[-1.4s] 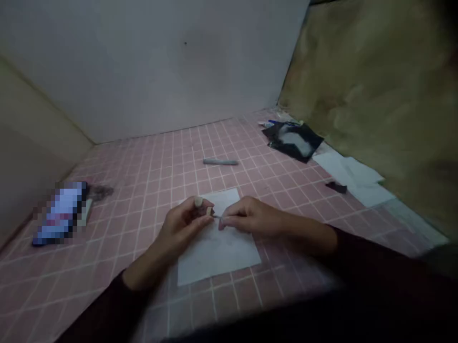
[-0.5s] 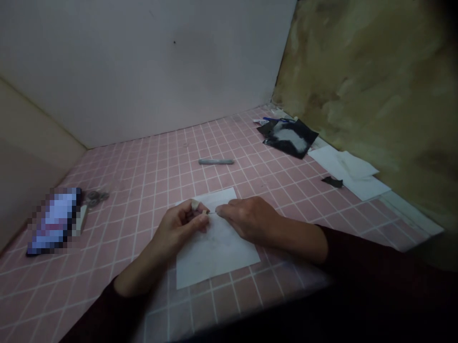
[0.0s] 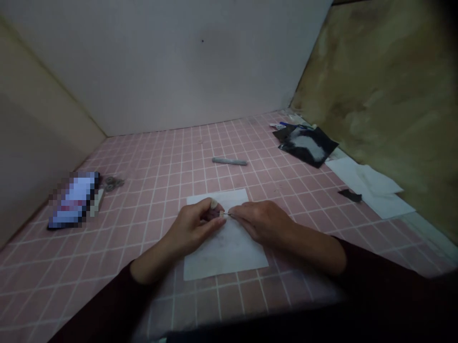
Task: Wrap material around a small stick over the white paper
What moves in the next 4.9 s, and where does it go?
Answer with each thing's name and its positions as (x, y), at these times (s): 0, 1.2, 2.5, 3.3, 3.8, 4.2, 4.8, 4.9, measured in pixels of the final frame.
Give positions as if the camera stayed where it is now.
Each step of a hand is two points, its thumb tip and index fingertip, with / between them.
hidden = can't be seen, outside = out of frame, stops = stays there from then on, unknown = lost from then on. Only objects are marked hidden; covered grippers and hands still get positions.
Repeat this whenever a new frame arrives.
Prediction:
small thin stick: (227, 214) (224, 215) (226, 221) (226, 214) (227, 218) (229, 225) (226, 221) (225, 219)
gray pen: (213, 212) (203, 215) stops
right hand: (238, 219)/(233, 224) (236, 219)/(230, 223) (230, 225)/(233, 237) (237, 218)/(229, 218) (235, 221)/(233, 227) (230, 229)/(235, 243) (231, 225)/(235, 236) (230, 222)/(234, 233)

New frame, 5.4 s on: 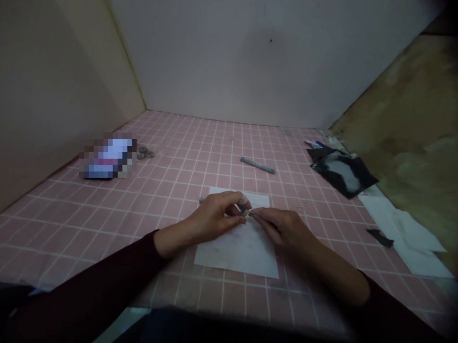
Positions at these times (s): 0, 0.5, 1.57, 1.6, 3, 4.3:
gray pen: (230, 208) (229, 207) (231, 206) (229, 205) (241, 203) (236, 205)
right hand: (258, 219)/(250, 222) (259, 220)/(249, 217) (259, 220)/(251, 221) (260, 220)/(250, 217) (257, 223)/(250, 234) (259, 220)/(250, 223)

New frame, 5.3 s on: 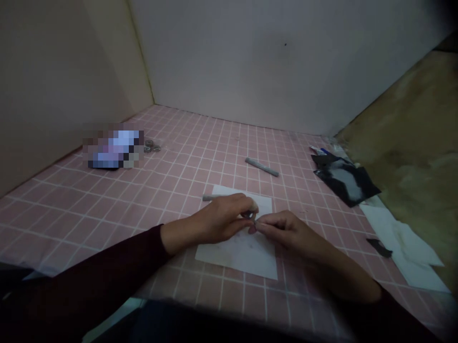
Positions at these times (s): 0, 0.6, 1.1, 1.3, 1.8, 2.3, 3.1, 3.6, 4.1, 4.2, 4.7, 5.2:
small thin stick: (255, 223) (253, 216) (254, 217) (252, 209) (252, 212) (253, 213) (252, 223) (252, 218) (252, 216) (254, 220) (254, 222) (253, 214)
left hand: (251, 224)/(253, 219) (252, 215)/(250, 210) (251, 217)/(252, 211) (252, 206)/(247, 209) (251, 211)/(248, 213) (252, 213)/(247, 213) (249, 223)/(250, 218) (252, 217)/(250, 211) (251, 216)/(249, 212) (250, 219)/(250, 215) (250, 221)/(249, 218) (250, 218)/(250, 211)
right hand: (257, 225)/(261, 244) (259, 220)/(252, 227) (258, 221)/(251, 230) (262, 218)/(251, 213) (261, 220)/(250, 215) (262, 221)/(252, 216) (255, 227)/(254, 242) (258, 223)/(251, 232) (259, 221)/(255, 230) (258, 224)/(257, 240) (256, 226)/(257, 241) (260, 220)/(255, 225)

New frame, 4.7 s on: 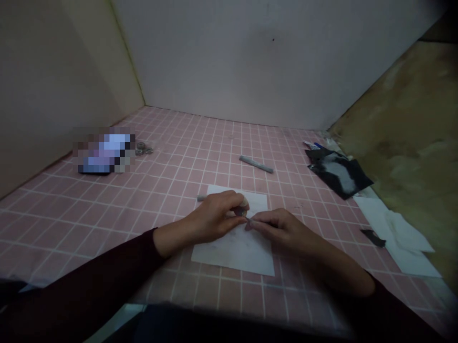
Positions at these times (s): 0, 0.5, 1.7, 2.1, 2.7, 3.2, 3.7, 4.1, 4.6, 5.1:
small thin stick: (248, 220) (247, 212) (249, 214) (249, 218) (249, 220) (249, 218) (250, 215) (247, 212) (248, 210) (249, 207)
gray pen: (227, 207) (227, 205) (226, 206) (225, 205) (226, 207) (228, 206) (236, 204) (235, 198) stops
left hand: (244, 220)/(244, 216) (245, 217)/(244, 209) (247, 220)/(244, 214) (246, 221)/(246, 216) (249, 222)/(248, 216) (249, 220)/(247, 213) (246, 216)/(246, 205) (243, 211)/(242, 201) (245, 209)/(243, 200) (244, 206)/(242, 201)
right hand: (251, 224)/(252, 239) (255, 218)/(250, 223) (255, 219)/(248, 221) (252, 222)/(257, 240) (254, 223)/(252, 236) (254, 222)/(251, 235) (254, 222)/(246, 231) (257, 220)/(249, 226) (258, 219)/(251, 222) (262, 218)/(253, 218)

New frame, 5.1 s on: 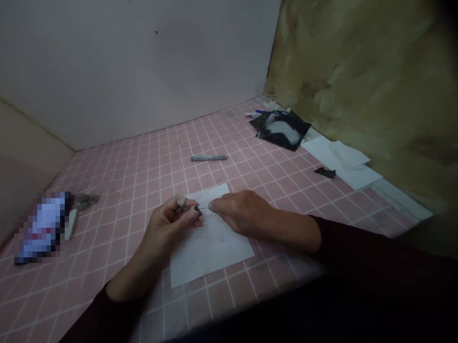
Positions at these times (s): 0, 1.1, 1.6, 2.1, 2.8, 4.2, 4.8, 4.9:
small thin stick: (205, 208) (206, 215) (206, 216) (205, 214) (206, 219) (204, 211) (207, 218) (208, 216)
gray pen: (187, 207) (185, 216) (183, 219) (182, 218) (184, 218) (187, 208) (191, 213) (192, 212)
left hand: (197, 212)/(195, 207) (202, 219)/(199, 216) (201, 220)/(199, 215) (201, 218)/(198, 215) (201, 222)/(199, 215) (199, 215)/(197, 206) (203, 221)/(201, 213) (203, 220)/(201, 213)
right hand: (220, 212)/(215, 216) (216, 216)/(216, 225) (217, 217)/(214, 220) (217, 216)/(212, 218) (208, 224)/(214, 235) (215, 215)/(215, 222) (214, 221)/(217, 230) (213, 222)/(215, 232)

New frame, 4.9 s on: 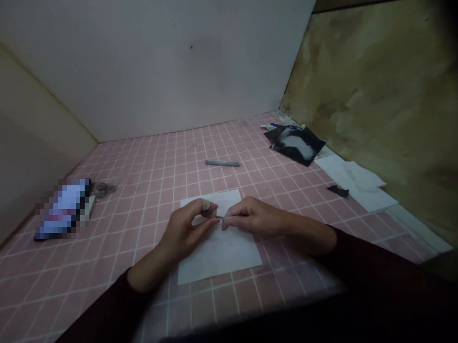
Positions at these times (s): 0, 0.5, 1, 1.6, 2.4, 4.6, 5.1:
gray pen: (206, 212) (204, 215) (195, 219) (196, 219) (204, 206) (198, 216) (200, 209)
left hand: (216, 221)/(214, 214) (218, 222)/(214, 215) (215, 224)/(213, 221) (216, 224)/(215, 218) (214, 215)/(212, 208) (217, 221)/(216, 215) (213, 211)/(213, 209)
right hand: (225, 224)/(226, 235) (223, 224)/(225, 236) (222, 225)/(228, 239) (223, 224)/(230, 237) (229, 214)/(225, 218) (228, 219)/(228, 229) (230, 216)/(226, 220)

